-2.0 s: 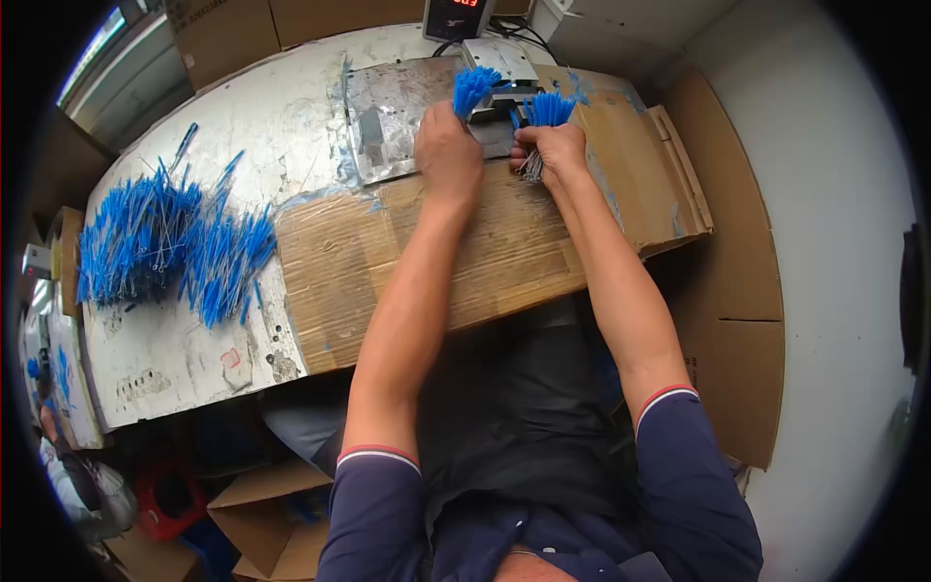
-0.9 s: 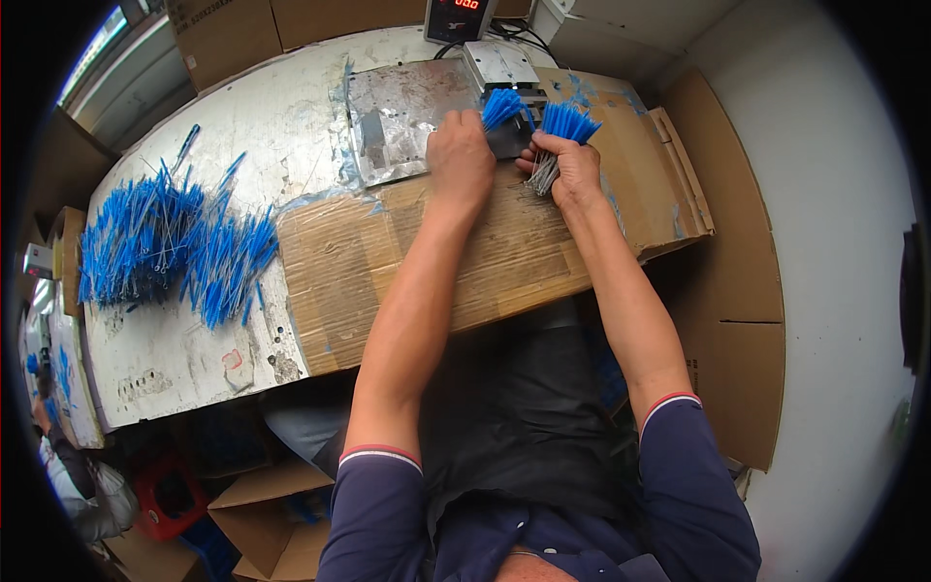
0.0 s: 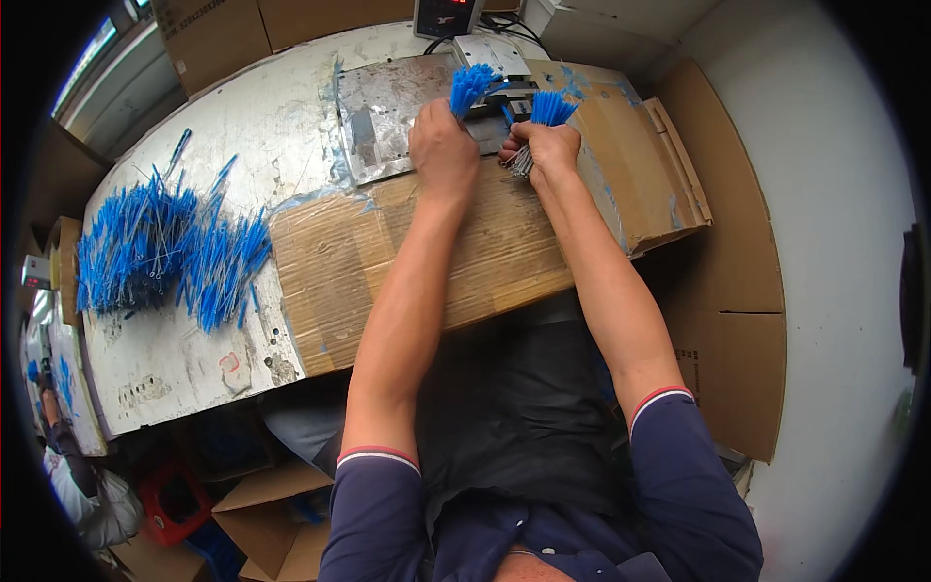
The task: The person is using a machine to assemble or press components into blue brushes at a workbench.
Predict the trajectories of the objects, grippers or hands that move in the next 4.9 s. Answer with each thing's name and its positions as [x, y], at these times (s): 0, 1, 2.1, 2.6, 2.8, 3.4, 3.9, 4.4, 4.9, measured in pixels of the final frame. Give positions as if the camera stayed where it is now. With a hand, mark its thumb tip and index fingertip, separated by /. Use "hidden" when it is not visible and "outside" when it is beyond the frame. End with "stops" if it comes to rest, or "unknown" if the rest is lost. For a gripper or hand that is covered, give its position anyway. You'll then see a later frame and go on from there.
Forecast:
bundle of blue brushes with wire stems: [467, 93] [492, 107] [477, 101] [481, 107] [472, 99] [447, 90] [475, 100] [486, 106] [455, 91]
left hand: [452, 117]/[451, 107] [469, 131]/[471, 121] [459, 124]/[459, 118] [460, 129]/[459, 121] [452, 126]/[452, 117] [443, 114]/[435, 110] [465, 126]/[455, 118] [465, 128]/[463, 120] [443, 121]/[443, 112]

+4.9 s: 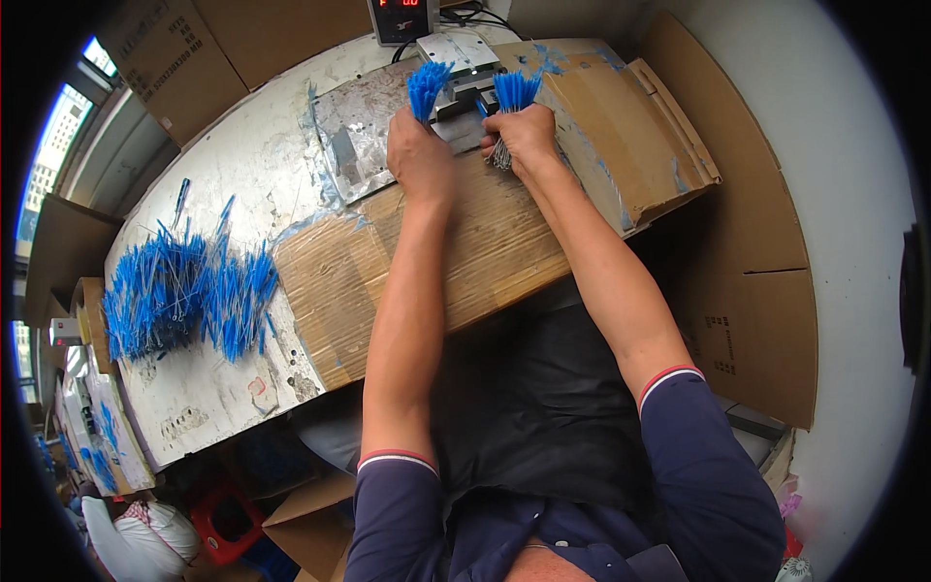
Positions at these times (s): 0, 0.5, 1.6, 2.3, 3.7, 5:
bundle of blue brushes with wire stems: [425, 93] [442, 93] [427, 93] [453, 96] [417, 92] [401, 92]
bundle of blue brushes with wire stems: [512, 109] [518, 111] [510, 105] [520, 113] [496, 130] [521, 117]
left hand: [420, 125]/[417, 116] [435, 118]/[428, 115] [421, 126]/[417, 121] [441, 125]/[437, 121] [439, 103]/[449, 107] [421, 114]/[413, 104]
right hand: [485, 123]/[490, 123] [489, 115]/[492, 119] [484, 117]/[491, 120] [491, 114]/[495, 112] [472, 136]/[474, 133] [491, 128]/[501, 123]

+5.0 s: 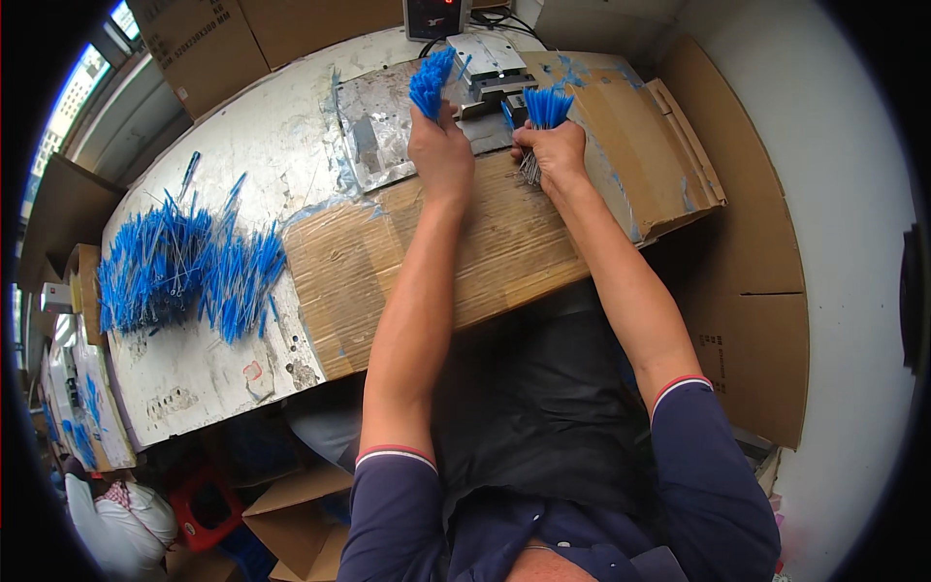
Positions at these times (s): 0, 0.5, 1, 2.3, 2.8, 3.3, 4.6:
bundle of blue brushes with wire stems: [429, 87] [442, 89] [473, 94] [459, 91] [478, 97] [485, 102] [442, 88]
left hand: [447, 112]/[440, 100] [448, 106]/[438, 106] [461, 123]/[459, 117] [447, 120]/[445, 108] [462, 122]/[461, 116] [466, 125]/[464, 117] [454, 102]/[448, 96]

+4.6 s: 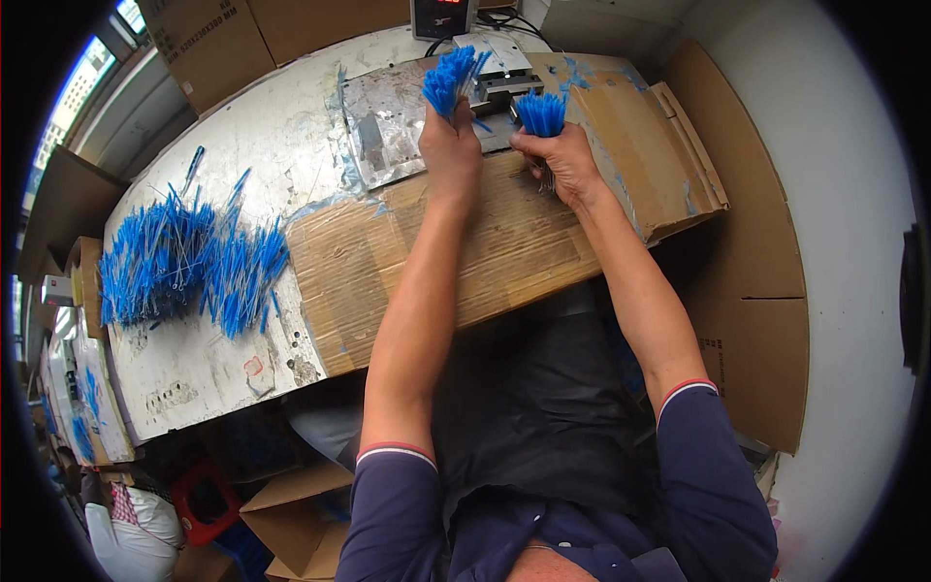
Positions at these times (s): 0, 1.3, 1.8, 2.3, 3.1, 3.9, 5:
bundle of blue brushes with wire stems: [449, 86] [483, 92] [492, 102] [473, 122] [478, 154] [338, 200] [419, 203]
bundle of blue brushes with wire stems: [543, 129] [551, 117] [557, 123] [558, 125] [475, 96] [529, 136] [517, 149]
left hand: [461, 100]/[455, 94] [466, 119]/[467, 113] [473, 130]/[474, 121] [481, 143]/[480, 142] [492, 161]/[492, 151] [306, 209]/[308, 206] [434, 229]/[436, 225]
right hand: [514, 138]/[522, 136] [520, 122]/[532, 119] [533, 119]/[536, 118] [537, 114]/[534, 120] [462, 108]/[465, 105] [519, 143]/[524, 137] [488, 153]/[488, 168]

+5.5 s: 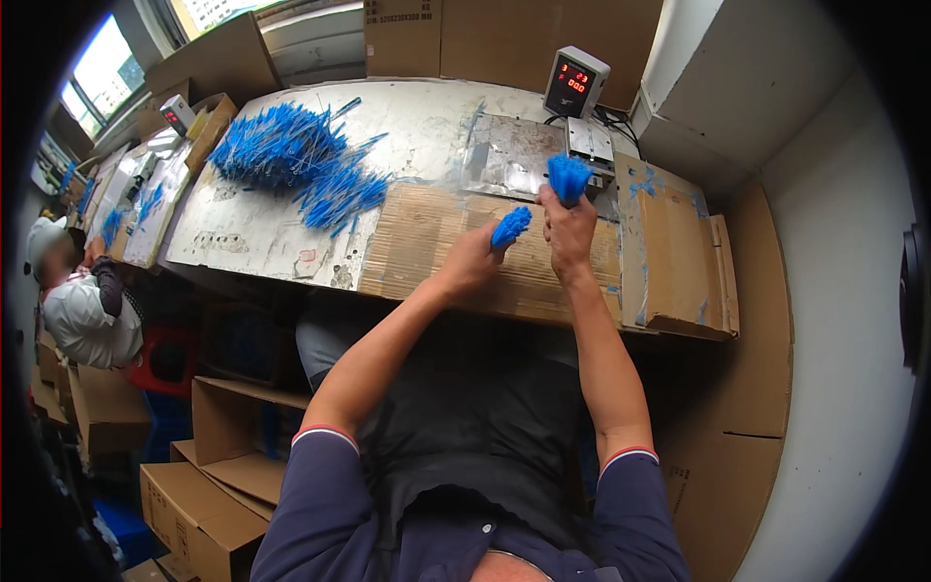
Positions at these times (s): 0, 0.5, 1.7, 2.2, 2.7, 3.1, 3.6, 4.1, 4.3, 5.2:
bundle of blue brushes with wire stems: [508, 230] [514, 187] [519, 147] [536, 156] [566, 176] [570, 184] [552, 159] [558, 166] [566, 175] [564, 172]
bundle of blue brushes with wire stems: [567, 188] [557, 221] [607, 199] [608, 200] [611, 208] [616, 216] [613, 204] [610, 202] [611, 206] [604, 209]
left hand: [506, 244]/[505, 238] [539, 206]/[538, 202] [532, 152]/[533, 159] [534, 164]/[534, 160] [544, 184]/[549, 174] [545, 186]/[551, 180] [535, 168]/[538, 164] [538, 175]/[541, 162] [543, 183]/[547, 170] [545, 180]/[547, 174]
right hand: [544, 189]/[544, 197] [532, 229]/[536, 228] [582, 201]/[592, 202] [583, 200]/[590, 203] [592, 199]/[598, 202] [596, 209]/[598, 210] [590, 205]/[596, 204] stops

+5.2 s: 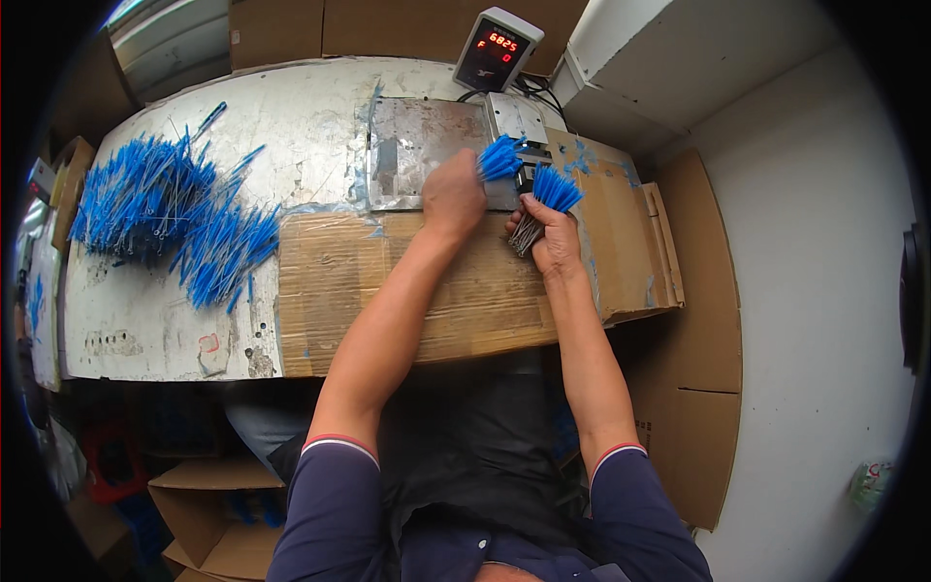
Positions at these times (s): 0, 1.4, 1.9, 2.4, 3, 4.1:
bundle of blue brushes with wire stems: [496, 162] [468, 142] [456, 139] [499, 161] [503, 169] [485, 151]
left hand: [473, 173]/[474, 167] [479, 155]/[477, 153] [462, 154]/[456, 148] [477, 172]/[477, 162] [477, 178]/[482, 171] [464, 166]/[464, 153]

